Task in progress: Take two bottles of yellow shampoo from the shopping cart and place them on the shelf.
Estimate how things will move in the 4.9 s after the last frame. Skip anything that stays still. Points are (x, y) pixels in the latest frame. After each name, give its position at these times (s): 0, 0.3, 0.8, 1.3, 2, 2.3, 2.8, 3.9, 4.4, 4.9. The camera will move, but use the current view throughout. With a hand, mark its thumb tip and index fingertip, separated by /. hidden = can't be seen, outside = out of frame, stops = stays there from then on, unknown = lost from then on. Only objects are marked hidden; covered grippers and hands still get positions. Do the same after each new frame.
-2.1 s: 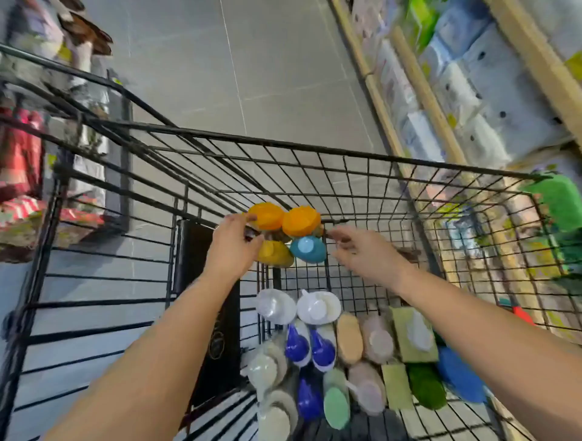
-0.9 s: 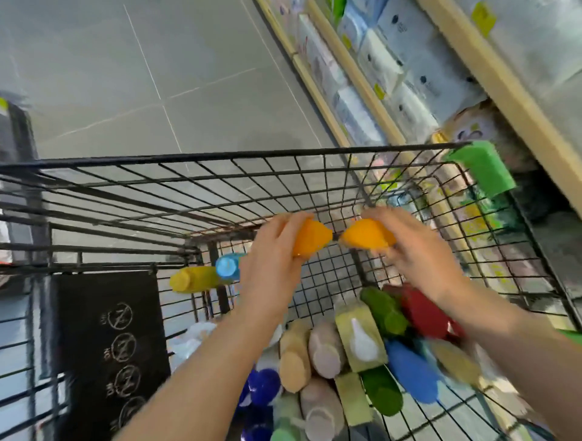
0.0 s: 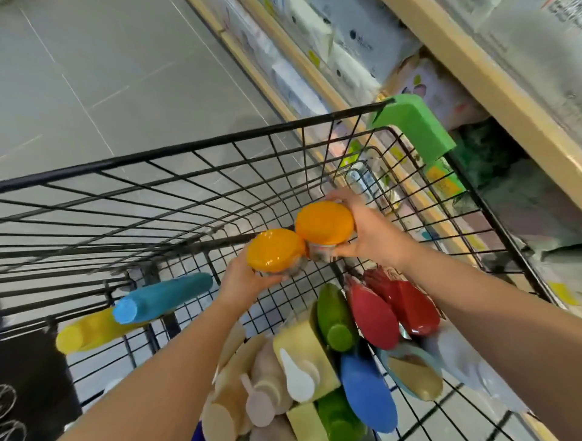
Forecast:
orange-yellow shampoo bottle: (276, 256) (276, 248) (248, 327) hidden hidden hidden hidden hidden hidden hidden
orange-yellow shampoo bottle: (325, 228) (322, 222) outside hidden hidden hidden hidden hidden hidden hidden
left hand: (290, 277)/(274, 248) (295, 271)/(286, 249) (212, 345)/(289, 243) unknown
right hand: (323, 255)/(319, 197) (319, 248)/(317, 218) outside/(484, 222) unknown

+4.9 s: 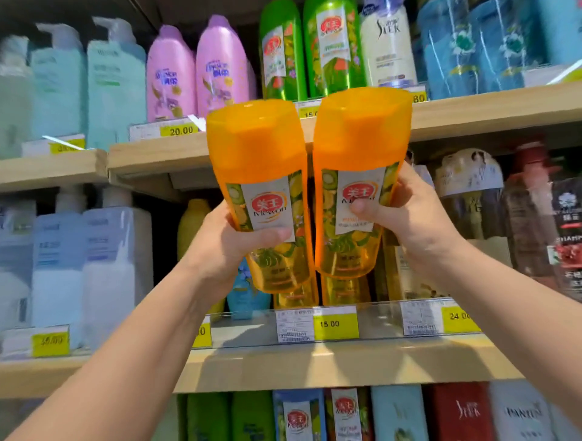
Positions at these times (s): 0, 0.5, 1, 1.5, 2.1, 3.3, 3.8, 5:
orange-yellow shampoo bottle: (265, 198) (279, 239) (276, 241) (281, 249) (282, 252) (282, 252) (283, 249) (252, 275)
orange-yellow shampoo bottle: (356, 185) (344, 236) (342, 237) (341, 240) (347, 238) (343, 245) (341, 245) (314, 273)
left hand: (293, 240)/(286, 191) (292, 249)/(290, 223) (284, 248)/(284, 225) (290, 239)/(285, 228) (293, 149)/(305, 113) (242, 202)/(235, 189) (284, 269)/(277, 245) outside/(198, 429)
right hand: (338, 208)/(354, 158) (342, 220)/(356, 183) (340, 221)/(348, 193) (336, 216)/(345, 189) (337, 216)/(347, 186) (327, 238)/(355, 198) (335, 263)/(363, 198) outside/(266, 422)

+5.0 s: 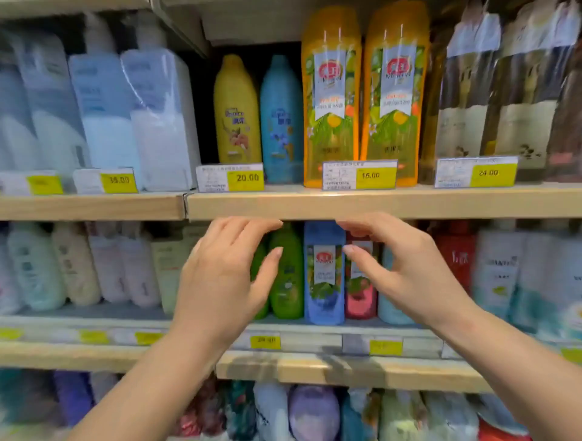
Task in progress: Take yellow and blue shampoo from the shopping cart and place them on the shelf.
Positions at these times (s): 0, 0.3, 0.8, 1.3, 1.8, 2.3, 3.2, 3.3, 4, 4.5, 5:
left hand: (278, 245)/(276, 227) outside outside unknown
right hand: (340, 246)/(328, 225) outside/(243, 410) outside unknown

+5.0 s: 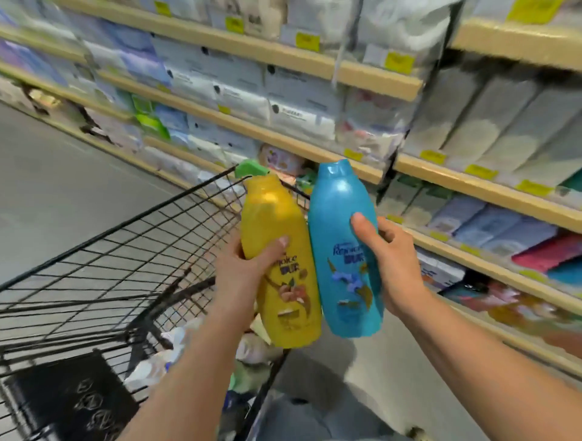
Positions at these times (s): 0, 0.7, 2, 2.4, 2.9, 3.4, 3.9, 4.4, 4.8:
yellow Rejoice shampoo bottle: (280, 264) outside hidden hidden hidden hidden hidden hidden hidden
blue Rejoice shampoo bottle: (346, 250) outside hidden hidden hidden hidden hidden hidden hidden
left hand: (285, 238)/(269, 229) outside unknown
right hand: (337, 218)/(339, 224) outside unknown

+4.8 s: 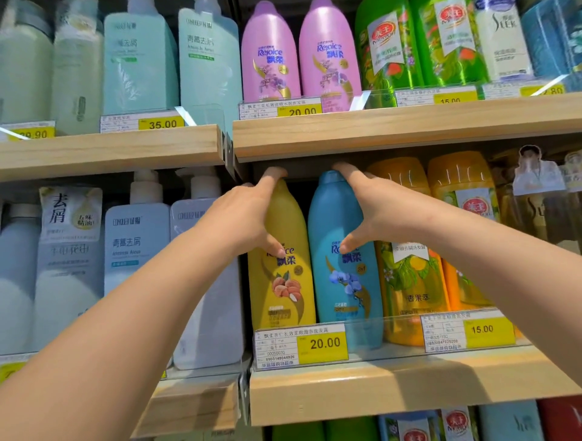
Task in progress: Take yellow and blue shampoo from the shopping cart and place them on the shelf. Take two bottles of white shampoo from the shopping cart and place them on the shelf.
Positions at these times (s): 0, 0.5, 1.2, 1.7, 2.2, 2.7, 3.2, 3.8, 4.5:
left hand: (287, 256)/(284, 169) (281, 263)/(294, 184) (300, 264)/(288, 246) (285, 402)/(272, 383) unknown
right hand: (333, 250)/(329, 161) (328, 253)/(310, 179) (344, 261)/(338, 236) (333, 389)/(328, 391) unknown

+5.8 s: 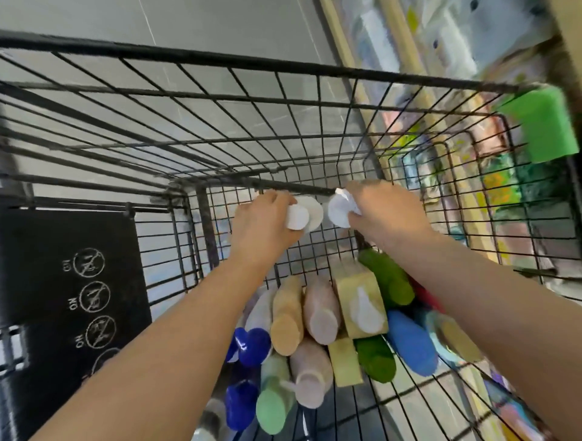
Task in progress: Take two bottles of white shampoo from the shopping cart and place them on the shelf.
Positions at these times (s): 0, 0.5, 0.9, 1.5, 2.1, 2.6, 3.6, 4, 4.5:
white pump bottle with green vase picture: (304, 215) (300, 219) (291, 212) hidden hidden hidden hidden hidden hidden
left hand: (303, 220)/(290, 195) (303, 252)/(292, 198) (295, 223)/(282, 193) unknown
right hand: (352, 206)/(343, 185) (363, 239)/(342, 182) (349, 224)/(347, 195) unknown

